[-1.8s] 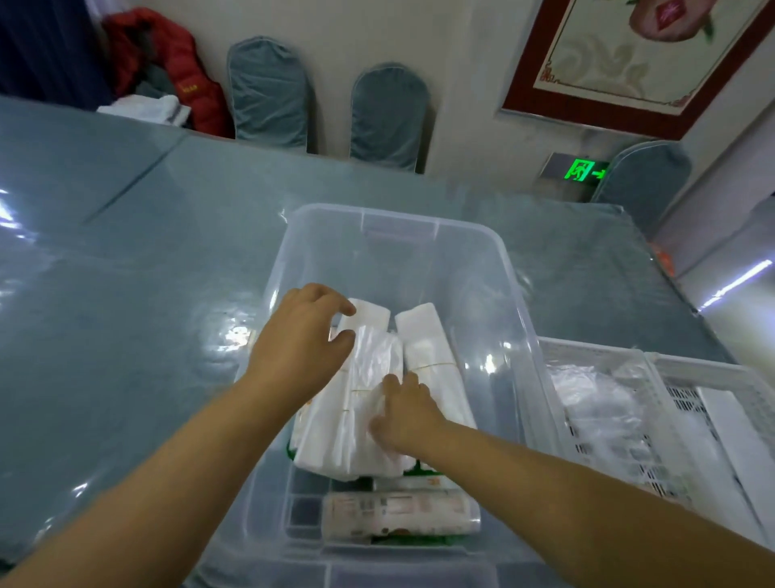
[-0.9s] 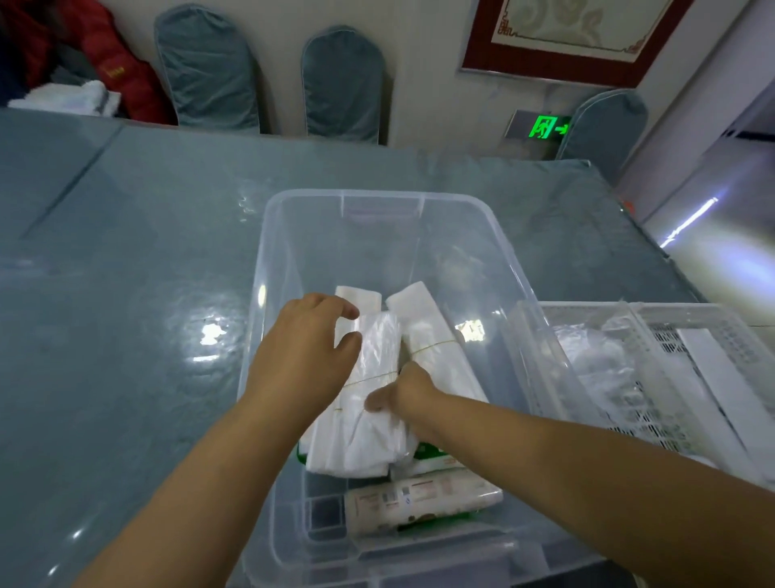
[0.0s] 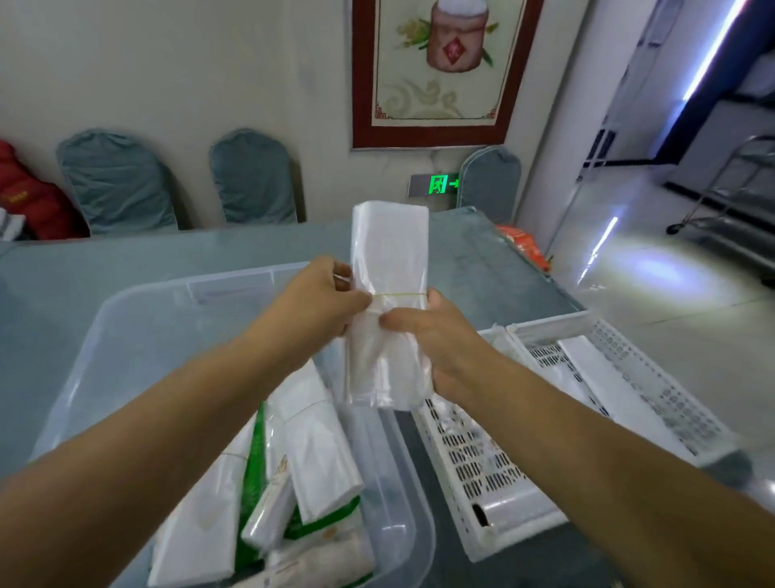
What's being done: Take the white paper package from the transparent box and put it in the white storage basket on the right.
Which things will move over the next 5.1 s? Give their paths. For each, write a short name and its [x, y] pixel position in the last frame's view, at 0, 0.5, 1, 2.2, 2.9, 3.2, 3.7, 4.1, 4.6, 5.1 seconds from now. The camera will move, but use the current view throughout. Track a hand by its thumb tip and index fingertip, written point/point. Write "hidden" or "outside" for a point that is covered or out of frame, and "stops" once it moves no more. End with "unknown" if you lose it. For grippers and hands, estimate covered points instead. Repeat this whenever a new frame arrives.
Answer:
small banded white bag bundle: [389, 303] [609, 298] [681, 363] [612, 388] [627, 406] [625, 409] [621, 409] [619, 407] [615, 400] [612, 397]
flat clear plastic bag pack: [578, 413] [578, 413] [590, 421] [580, 411] [587, 425] [592, 424] [597, 430] [589, 429] [585, 427] [579, 422]
left hand: [371, 294]/[364, 281] [580, 292]/[570, 283] [596, 407]/[620, 396] [583, 407]/[601, 397] [587, 407]/[611, 387] [592, 408]/[618, 377] [605, 407]/[589, 352] [595, 417]/[582, 357] [588, 405]/[578, 348] [578, 393]/[574, 342]
right hand: [377, 328]/[379, 294] [594, 298]/[587, 291] [673, 362]/[677, 352] [606, 397]/[609, 391] [620, 398]/[619, 396] [626, 405]/[617, 395] [625, 406]/[626, 403] [626, 402]/[629, 404] [612, 409]/[611, 390] [616, 392]/[610, 375]

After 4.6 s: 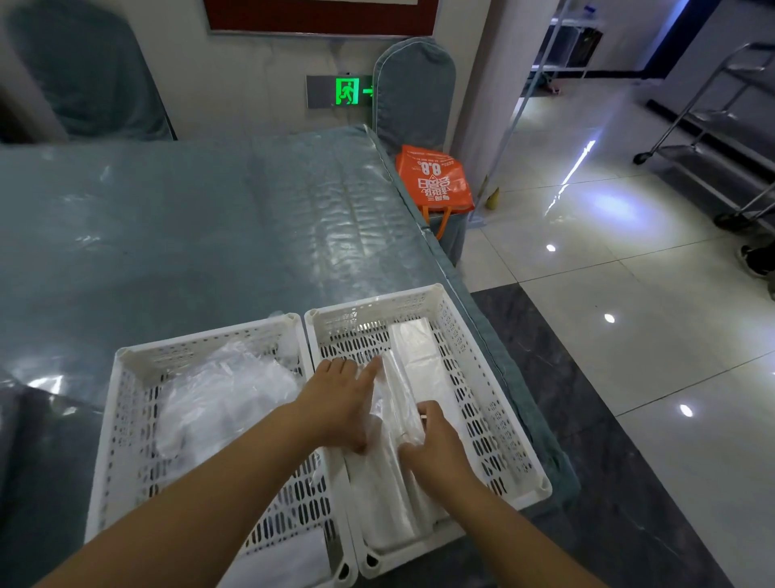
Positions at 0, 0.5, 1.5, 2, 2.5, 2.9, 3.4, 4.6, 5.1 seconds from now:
small banded white bag bundle: [396, 436] [395, 431] hidden hidden hidden hidden hidden [409, 447] [409, 447]
long banded white bag bundle: hidden hidden outside outside outside outside outside outside [283, 310]
long banded white bag bundle: hidden hidden outside outside outside outside outside outside [230, 306]
left hand: [373, 434]/[383, 351] [362, 418]/[372, 344] outside outside outside outside outside outside [217, 315]/[204, 272]
right hand: [397, 445]/[402, 417] [411, 419]/[417, 390] outside outside outside outside outside outside [218, 345]/[261, 305]

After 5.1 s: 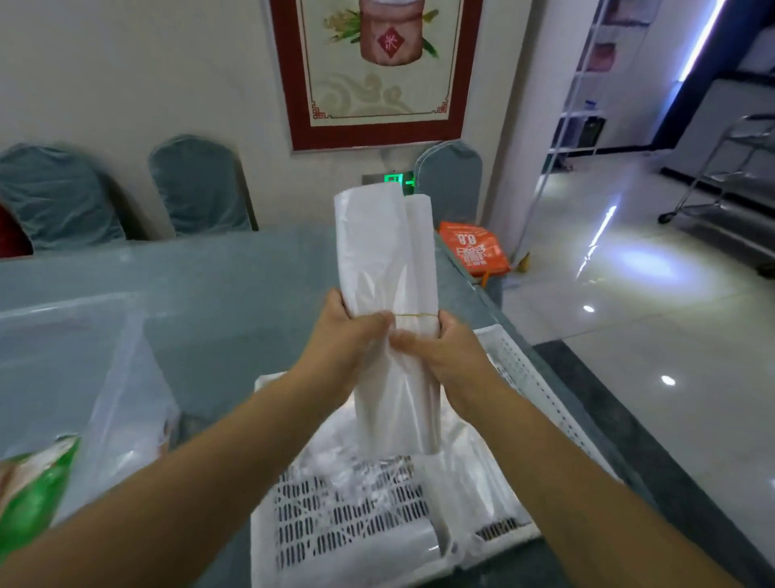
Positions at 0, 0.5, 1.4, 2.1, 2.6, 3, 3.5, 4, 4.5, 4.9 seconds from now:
small banded white bag bundle: [481, 467] [481, 467] [481, 467] [481, 467] [481, 467] [481, 467] [481, 467] [464, 443] [470, 446] [473, 446]
long banded white bag bundle: [424, 315] [638, 341] [567, 340] [562, 359] [577, 358] [570, 347] stops
long banded white bag bundle: [385, 318] [600, 347] [548, 357] [546, 368] [561, 367] [549, 357] stops
flat folded white bag stack: [512, 430] [512, 430] [502, 427] [503, 424] [486, 382] stops
flat clear plastic bag pack: hidden [464, 456] [464, 456] [464, 456] [464, 456] [464, 456] [457, 452] [452, 444] [456, 453] [452, 445]
left hand: [391, 316]/[370, 298] [508, 415]/[519, 391] [501, 415]/[511, 415] [500, 427]/[518, 417] [527, 409]/[528, 371] [479, 384]/[463, 362] [452, 387]/[448, 386] [446, 389]/[443, 384] [467, 409]/[463, 383] [485, 431]/[465, 389]
right hand: [386, 338]/[402, 318] [587, 369]/[606, 361] [543, 390]/[554, 381] [548, 404]/[542, 388] [559, 418]/[557, 400] [547, 440]/[553, 431] [495, 433]/[503, 433] [494, 427]/[488, 410] [494, 412]/[489, 405] [495, 399]/[513, 409]

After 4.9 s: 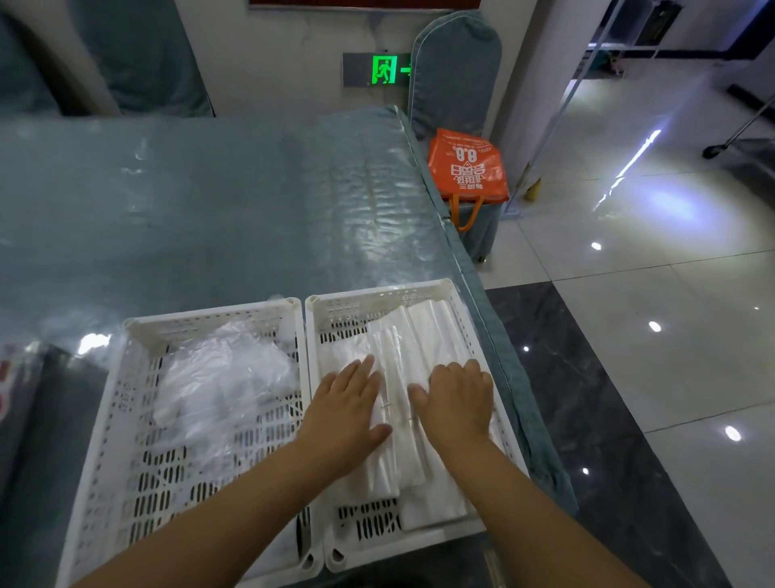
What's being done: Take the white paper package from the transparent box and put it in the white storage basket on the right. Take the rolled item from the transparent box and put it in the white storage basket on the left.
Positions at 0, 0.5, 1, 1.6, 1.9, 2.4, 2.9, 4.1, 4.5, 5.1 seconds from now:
white roll with brown label: hidden hidden outside outside outside outside outside outside outside [197, 497]
left hand: [392, 420]/[381, 363] [404, 439]/[377, 372] [214, 367]/[222, 350] outside outside outside outside outside outside outside
right hand: [415, 380]/[433, 396] [423, 383]/[431, 397] [316, 341]/[319, 353] outside outside outside outside outside outside [141, 541]/[144, 472]

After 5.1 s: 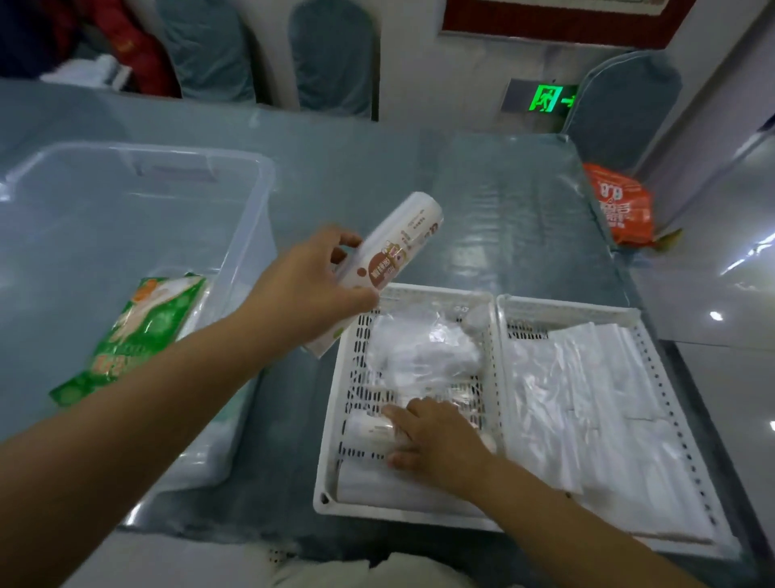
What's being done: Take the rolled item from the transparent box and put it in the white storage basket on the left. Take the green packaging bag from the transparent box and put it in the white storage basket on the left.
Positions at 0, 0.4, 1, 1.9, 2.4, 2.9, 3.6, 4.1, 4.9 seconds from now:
white roll with brown label: [375, 269] [387, 318] [432, 415] [416, 408] [402, 404] [416, 402] [420, 409] stops
green disposable glove packet: [131, 337] [131, 337] [131, 337] [131, 337] [131, 337] [131, 337] [131, 337] [131, 337] [114, 346]
left hand: [385, 296]/[369, 241] [391, 344]/[377, 294] [413, 411]/[433, 384] [353, 311]/[385, 284] [295, 341]/[331, 317] [346, 426]/[352, 415] [353, 375]/[356, 355] [10, 268]/[26, 244] outside
right hand: [386, 453]/[384, 402] [397, 454]/[392, 409] [483, 420]/[479, 413] [441, 357]/[429, 353] [403, 400]/[396, 386] [423, 415]/[413, 379] [397, 376]/[388, 362] [138, 256]/[125, 256] [125, 313]/[164, 304]

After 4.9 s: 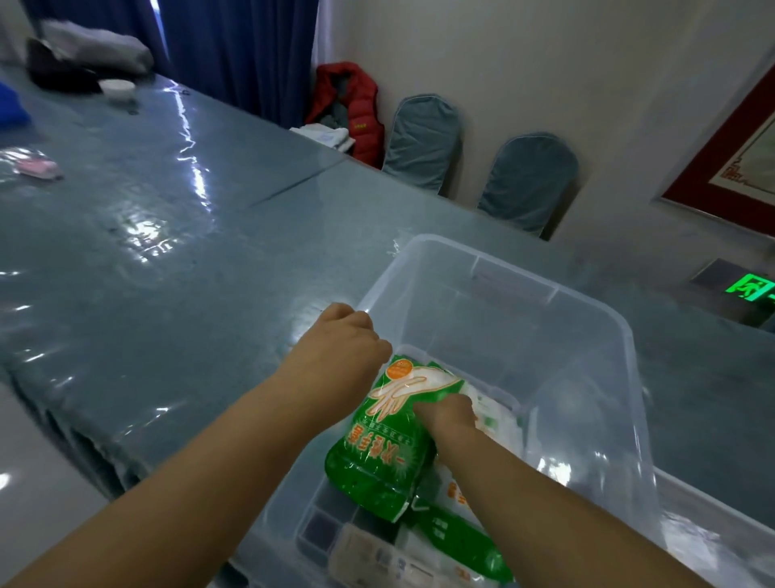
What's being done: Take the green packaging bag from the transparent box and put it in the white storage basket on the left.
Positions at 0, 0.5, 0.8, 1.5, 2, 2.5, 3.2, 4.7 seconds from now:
green disposable glove packet: [390, 434] [438, 390] [457, 321] [440, 294] [444, 312] [536, 320] outside outside
green disposable glove packet: hidden [419, 473] [419, 473] [411, 429] [527, 403] [692, 416] outside outside
crumpled clear plastic: [701, 575] [701, 575] [701, 575] [701, 575] [701, 575] [701, 575] [701, 575] outside
left hand: [368, 359]/[387, 350] [402, 368]/[407, 322] [449, 309]/[444, 301] [429, 291]/[424, 277] [435, 298]/[431, 290] [533, 326]/[534, 333] outside [735, 577]/[726, 583]
right hand: [414, 406]/[437, 405] [458, 347]/[460, 337] [497, 313]/[494, 300] [460, 411]/[449, 405] [554, 367]/[565, 375] [706, 367]/[709, 388] outside outside

